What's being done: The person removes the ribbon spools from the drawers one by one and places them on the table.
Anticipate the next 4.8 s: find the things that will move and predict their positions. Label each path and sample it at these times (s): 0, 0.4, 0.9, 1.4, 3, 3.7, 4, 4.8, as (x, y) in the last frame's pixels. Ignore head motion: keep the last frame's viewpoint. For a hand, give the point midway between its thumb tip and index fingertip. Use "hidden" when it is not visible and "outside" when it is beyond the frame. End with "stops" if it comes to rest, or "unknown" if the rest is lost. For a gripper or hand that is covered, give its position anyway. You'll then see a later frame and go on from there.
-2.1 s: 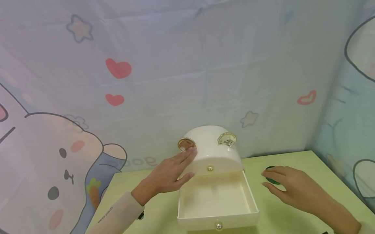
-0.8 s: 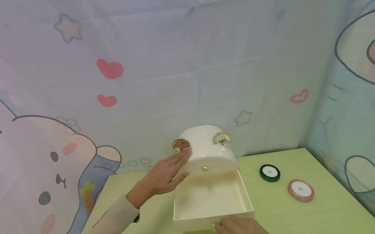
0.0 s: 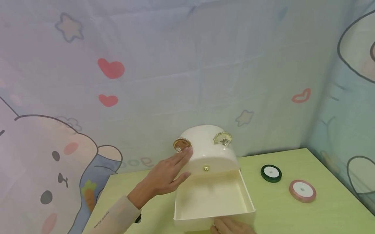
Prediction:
wide white drawer with gold knob: (214, 201) (214, 200) (214, 197) (212, 191) (209, 182) stops
right hand: (208, 229) (208, 225) (209, 215) (212, 198) (207, 179) (203, 183) (205, 192) (207, 191)

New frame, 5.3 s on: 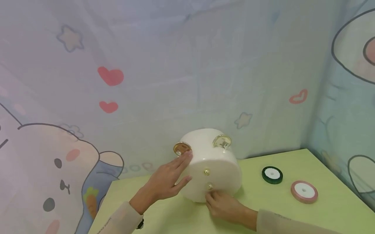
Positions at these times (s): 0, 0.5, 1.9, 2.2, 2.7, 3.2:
right hand: (208, 193) (208, 194) (207, 195) (208, 196) (208, 197) (209, 201)

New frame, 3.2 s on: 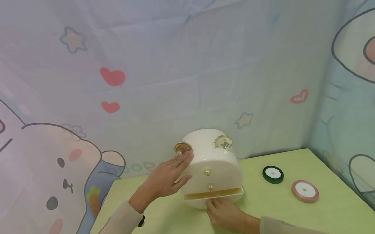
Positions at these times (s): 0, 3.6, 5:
rounded white drawer: (213, 200) (216, 214) (216, 214)
right hand: (210, 200) (213, 233) (214, 215)

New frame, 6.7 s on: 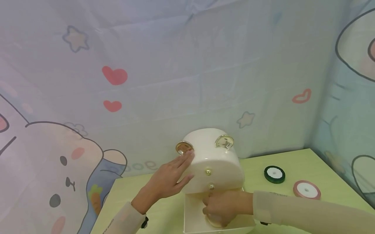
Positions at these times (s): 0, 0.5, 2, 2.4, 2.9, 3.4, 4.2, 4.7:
pale yellow ribbon spool: (216, 216) (219, 215) (268, 192) (272, 196) (272, 197) (272, 199) (272, 199) hidden
right hand: (214, 214) (216, 213) (257, 192) (261, 194) (262, 196) (261, 196) (251, 189) (240, 199)

